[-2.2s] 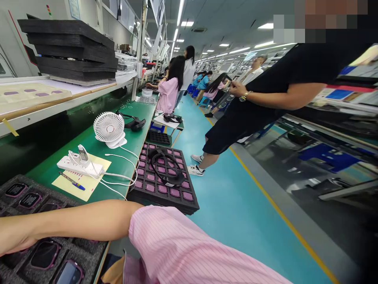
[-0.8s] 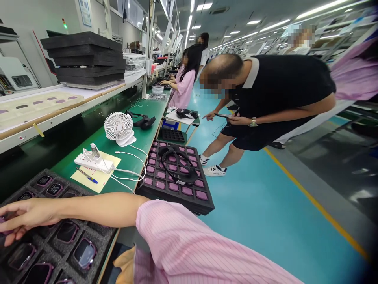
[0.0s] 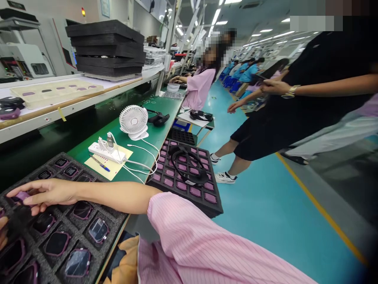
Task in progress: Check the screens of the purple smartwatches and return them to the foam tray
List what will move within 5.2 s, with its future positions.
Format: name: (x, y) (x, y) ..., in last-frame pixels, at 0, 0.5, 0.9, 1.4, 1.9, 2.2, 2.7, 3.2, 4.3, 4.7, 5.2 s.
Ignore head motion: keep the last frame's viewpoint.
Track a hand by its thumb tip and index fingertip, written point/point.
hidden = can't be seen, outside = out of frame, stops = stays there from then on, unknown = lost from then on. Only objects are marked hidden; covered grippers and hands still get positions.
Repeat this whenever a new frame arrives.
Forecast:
purple smartwatch: (22, 197) (15, 205) (4, 216) (6, 214) (11, 217) (26, 220) (18, 208) (1, 222) (14, 205) (13, 208) (11, 211)
right hand: (17, 207)/(11, 200) (11, 215)/(6, 199) (6, 220)/(5, 205) (10, 214)/outside (8, 224)/(5, 210) (26, 222)/(16, 216) (13, 215)/(11, 200) (1, 227)/(4, 208) (13, 211)/outside (13, 210)/(1, 204) (14, 215)/outside

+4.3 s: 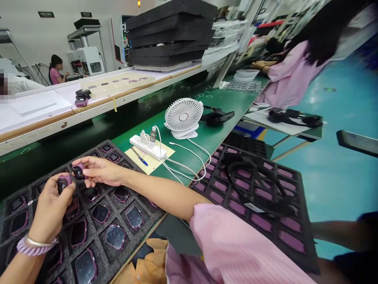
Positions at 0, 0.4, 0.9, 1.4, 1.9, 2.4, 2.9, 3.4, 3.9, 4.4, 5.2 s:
purple smartwatch: (79, 171) (78, 173) (77, 175) (75, 179) (74, 184) (72, 184) (73, 184) (73, 183) (72, 182) (78, 173) (84, 177)
right hand: (79, 175)/(70, 167) (79, 175)/(71, 168) (80, 178)/(70, 170) (78, 184)/(71, 173) (73, 188)/(73, 176) (73, 188)/(72, 176) (73, 188)/(71, 176) (73, 188)/(71, 176) (76, 185)/(71, 174) (77, 174)/(71, 168) (84, 184)/(81, 169)

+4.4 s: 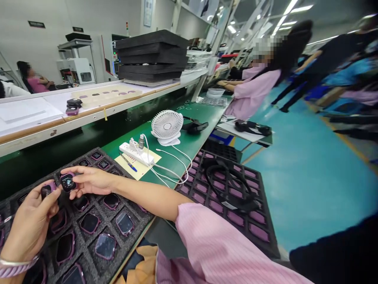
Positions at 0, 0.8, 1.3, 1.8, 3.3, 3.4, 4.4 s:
purple smartwatch: (48, 190) (56, 195) (52, 197) (51, 196) (42, 200) stops
purple smartwatch: (68, 181) (74, 185) hidden hidden (62, 192) (61, 192) (60, 195)
left hand: (70, 187)/(60, 182) (57, 199)/(56, 186) (68, 194)/(55, 188) (63, 197)/(54, 186) (54, 199)/(47, 183) stops
right hand: (67, 182)/(60, 176) (73, 193)/(71, 177) unknown

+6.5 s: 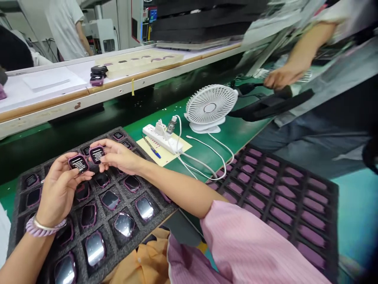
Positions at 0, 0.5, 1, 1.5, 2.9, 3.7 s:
purple smartwatch: (97, 155) (95, 158) (96, 160) stops
left hand: (79, 167)/(76, 155) (81, 172)/(77, 158) (82, 174)/(78, 160) (81, 174)/(78, 160) (78, 174)/(81, 160) (82, 177)/(82, 160)
right hand: (98, 160)/(91, 149) (94, 165)/(90, 151) (92, 167)/(90, 152) (94, 170)/(90, 153) stops

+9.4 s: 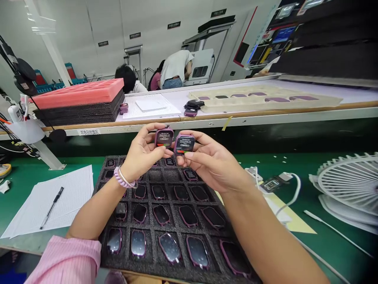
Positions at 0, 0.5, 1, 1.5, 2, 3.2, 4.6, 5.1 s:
purple smartwatch: (164, 138) (170, 142) (169, 143) (143, 111) (143, 120) (145, 123) hidden hidden
purple smartwatch: (185, 144) (190, 145) (187, 145) (167, 111) (162, 120) (162, 123) hidden hidden
left hand: (171, 151)/(162, 129) (173, 147)/(167, 131) (165, 150)/(166, 132) (148, 126)/(141, 101) (152, 130)/(143, 110) (154, 129)/(145, 114) unknown
right hand: (178, 158)/(180, 135) (177, 152)/(182, 137) (184, 155)/(182, 137) (166, 101)/(164, 102) (158, 132)/(158, 111) (160, 133)/(156, 114) unknown

